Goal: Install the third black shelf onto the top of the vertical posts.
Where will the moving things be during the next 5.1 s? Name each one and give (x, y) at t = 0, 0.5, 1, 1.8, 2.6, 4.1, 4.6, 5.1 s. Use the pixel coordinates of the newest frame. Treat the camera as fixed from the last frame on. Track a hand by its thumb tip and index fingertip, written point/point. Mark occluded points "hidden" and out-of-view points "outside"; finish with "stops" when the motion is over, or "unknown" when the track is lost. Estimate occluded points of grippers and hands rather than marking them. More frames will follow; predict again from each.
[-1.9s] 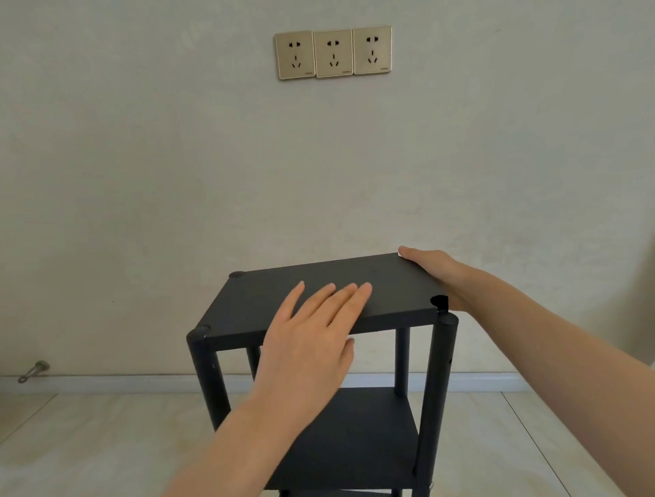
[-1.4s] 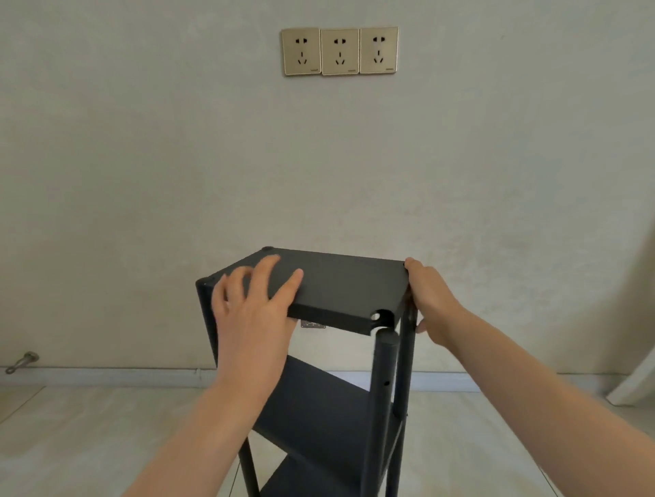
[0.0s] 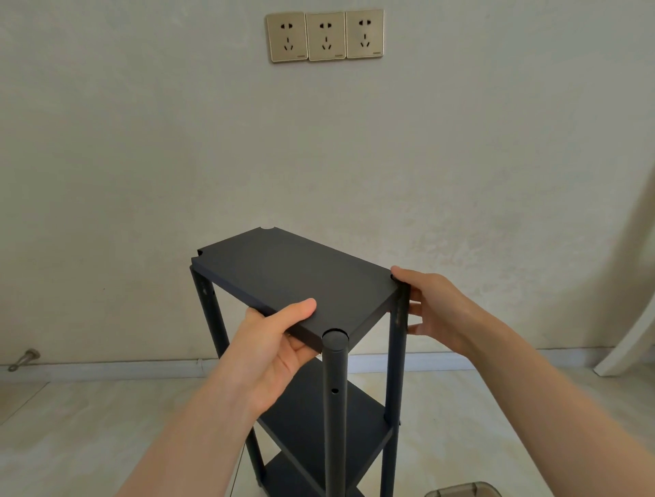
black shelf panel: (297, 277) (295, 272) (300, 285) (301, 288) (301, 309) (297, 299) (299, 299) (303, 304)
black four-post rack frame: (322, 420) (318, 421) (320, 426) (322, 423) (323, 436) (316, 404) (323, 408) (323, 408)
translucent gray plastic bin: (463, 491) (463, 491) (463, 491) (463, 491) (463, 491) (463, 491) (463, 491) outside
left hand: (314, 307)/(306, 282) (314, 298)/(309, 271) (313, 306)/(318, 287) (312, 314)/(313, 292) (310, 344)/(308, 316) (329, 330)/(325, 309) (328, 328)/(324, 311) (326, 324)/(326, 316)
right hand: (388, 269)/(385, 285) (384, 270)/(384, 282) (384, 270)/(384, 282) (388, 272)/(382, 289) (390, 308)/(400, 328) (373, 299)/(378, 303) (411, 370)/(409, 364) outside

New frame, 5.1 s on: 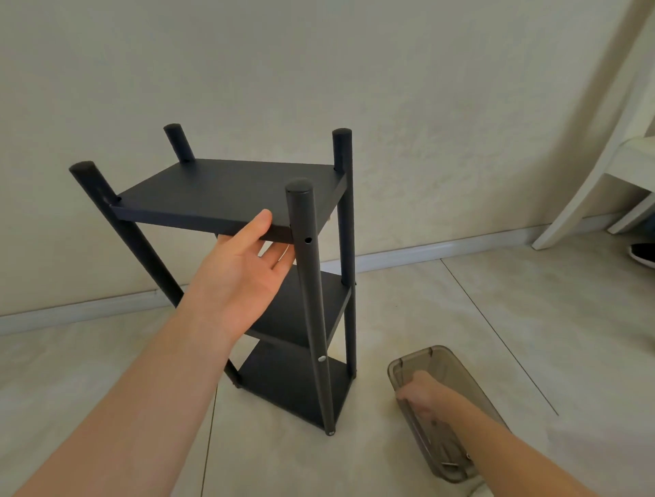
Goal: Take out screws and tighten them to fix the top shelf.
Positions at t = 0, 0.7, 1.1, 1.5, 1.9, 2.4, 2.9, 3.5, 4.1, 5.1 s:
black shelf panel: (237, 195) (241, 198) (245, 200) (252, 202) (255, 201) (260, 202) (259, 201) (241, 198) (224, 196) (229, 197)
translucent gray plastic bin: (446, 412) (421, 417) (395, 422) (386, 410) stops
silver screw: hidden hidden hidden hidden hidden hidden hidden hidden (337, 310) (313, 255)
left hand: (268, 213)/(270, 209) (265, 216)/(269, 217) (271, 217)/(272, 219) (269, 218)/(271, 222) (271, 220)/(271, 218) (273, 219)/(276, 219) (271, 219)/(272, 219) (275, 222)/(270, 215) (275, 222)/(272, 206) (274, 221)/(268, 205)
right hand: (404, 399)/(409, 393) (381, 418)/(376, 401) (363, 413)/(364, 418) (379, 420)/(374, 405) (371, 410)/(365, 403) (375, 417)/(371, 417) (384, 439)/(378, 428) (379, 386)/(373, 385) (343, 312)/(333, 309) (314, 276)/(316, 265)

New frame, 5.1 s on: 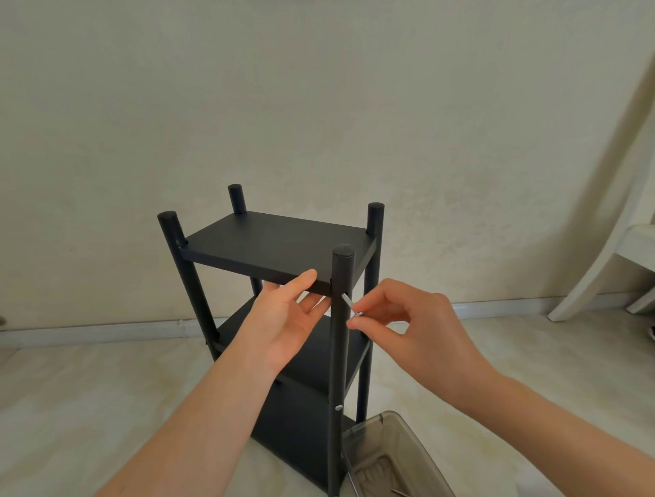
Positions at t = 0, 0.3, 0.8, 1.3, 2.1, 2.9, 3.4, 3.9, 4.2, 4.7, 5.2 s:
left hand: (316, 271)/(310, 256) (316, 273)/(309, 259) (316, 270)/(311, 256) (316, 273)/(310, 264) (315, 272)/(311, 260) (313, 265)/(308, 250) (313, 266)/(308, 251) (314, 264)/(308, 250) (315, 266)/(313, 258) (316, 254)/(315, 250) (313, 258)/(309, 252)
right hand: (348, 320)/(351, 311) (345, 319)/(353, 309) (341, 305)/(351, 303) (341, 301)/(349, 300) (341, 302)/(348, 296) (338, 308)/(345, 302) (340, 308)/(344, 301) (337, 304)/(343, 295) (332, 307)/(340, 301) (340, 299)/(345, 294) (333, 304)/(339, 298)

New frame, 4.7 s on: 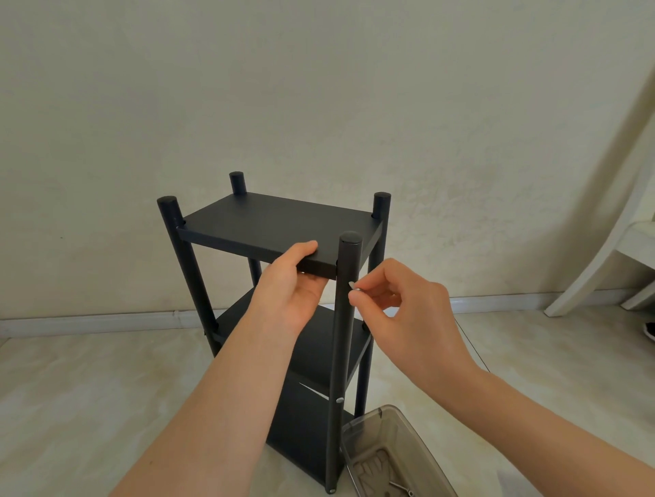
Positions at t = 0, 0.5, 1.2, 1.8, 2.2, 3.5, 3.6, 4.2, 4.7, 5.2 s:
black shelf panel: (281, 227) (279, 228) (274, 235) (263, 241) stops
black four-post rack frame: (301, 340) (301, 340) (299, 342) (278, 344) (276, 345) (275, 350) (276, 349) (285, 348) stops
silver screw: (354, 287) (353, 295) (356, 294) (370, 291) (369, 289) (362, 291) (362, 291) hidden hidden hidden
left hand: (320, 246)/(320, 242) (317, 250)/(313, 244) (315, 253)/(309, 250) (317, 254)/(307, 252) (317, 253)/(307, 250) (332, 263)/(328, 261) (332, 262)/(329, 261) (357, 266)/(340, 256) (367, 281)/(348, 247) (372, 282)/(349, 250)
right hand: (347, 294)/(354, 289) (340, 299)/(348, 293) (345, 299)/(352, 293) (365, 295)/(374, 297) (367, 289)/(370, 288) (357, 286)/(363, 249) (357, 286)/(354, 253) (358, 287)/(345, 255) (370, 248)/(354, 249) (348, 256)/(327, 272)

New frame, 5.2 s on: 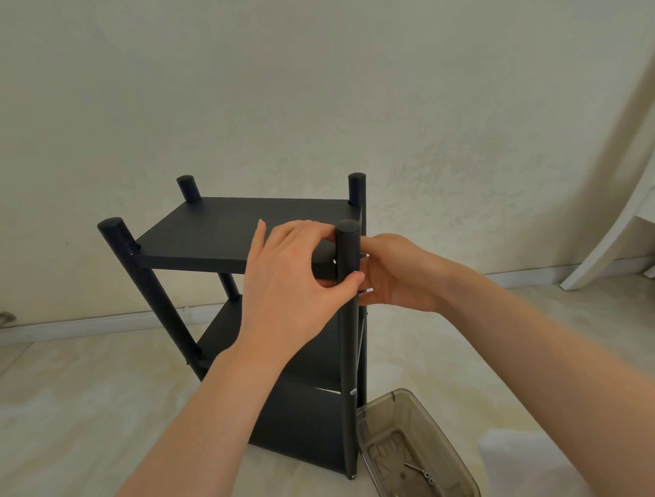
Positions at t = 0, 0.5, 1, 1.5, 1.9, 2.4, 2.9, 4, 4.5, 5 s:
black shelf panel: (249, 232) (253, 232) (269, 237) (277, 241) (286, 242) (288, 242) (288, 239) (285, 242) (288, 239) (280, 239)
black four-post rack frame: (281, 340) (290, 343) (314, 339) (320, 338) (326, 334) (328, 332) (328, 332) (327, 334) (329, 329) (322, 335)
translucent gray plastic bin: (414, 450) (414, 450) (414, 450) (414, 450) (414, 450) (414, 450) (414, 450) (424, 468) (447, 449) (457, 439)
left hand: (361, 269)/(338, 237) (359, 276)/(348, 259) (358, 273)/(341, 255) (354, 263)/(339, 255) (351, 263)/(333, 261) (349, 265)/(330, 262) (348, 265)/(330, 259) (350, 263)/(334, 258) (349, 263)/(333, 259) (353, 265)/(339, 256)
right hand: (339, 243)/(318, 261) (353, 244)/(336, 264) (397, 309)/(393, 322) (409, 462)/(408, 458) outside/(413, 493) (424, 489)/(418, 472) outside/(417, 475) (423, 466)/(410, 461) (446, 443)/(445, 404) (422, 397)/(415, 407)

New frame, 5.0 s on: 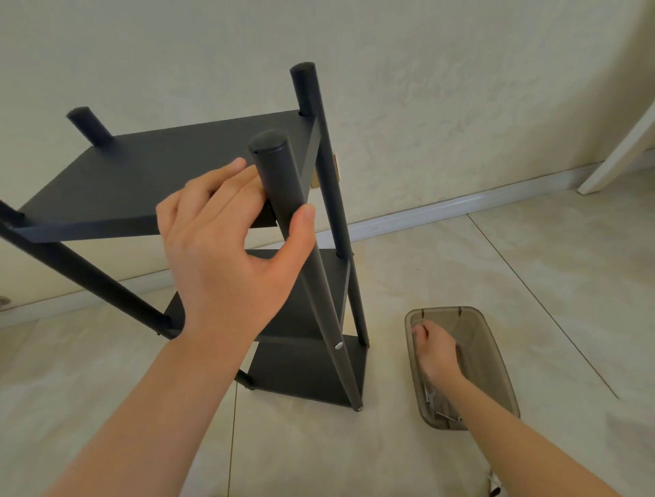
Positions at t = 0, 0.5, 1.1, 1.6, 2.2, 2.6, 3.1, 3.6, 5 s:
black shelf panel: (179, 172) (149, 172) (74, 166) outside outside (71, 409) (146, 427) (157, 434) (156, 439)
black four-post rack frame: (268, 295) (235, 313) (193, 297) (122, 347) (159, 383) (209, 376) (263, 368) (269, 369) (256, 363)
silver screw: hidden hidden hidden hidden hidden hidden (153, 439) (163, 456) hidden
left hand: (295, 195)/(282, 186) (303, 203)/(287, 180) (160, 146)/(176, 153) outside outside (70, 399)/(68, 383) (146, 442)/(131, 447) (163, 455)/(140, 463) (166, 484)/(143, 482)
right hand: (423, 330)/(416, 341) (353, 270)/(333, 292) (276, 248)/(267, 259) (202, 231)/(206, 262) (186, 284)/(191, 301) (199, 311)/(209, 321) (256, 367)/(248, 354) (246, 376)/(251, 378) (135, 358)/(152, 374)

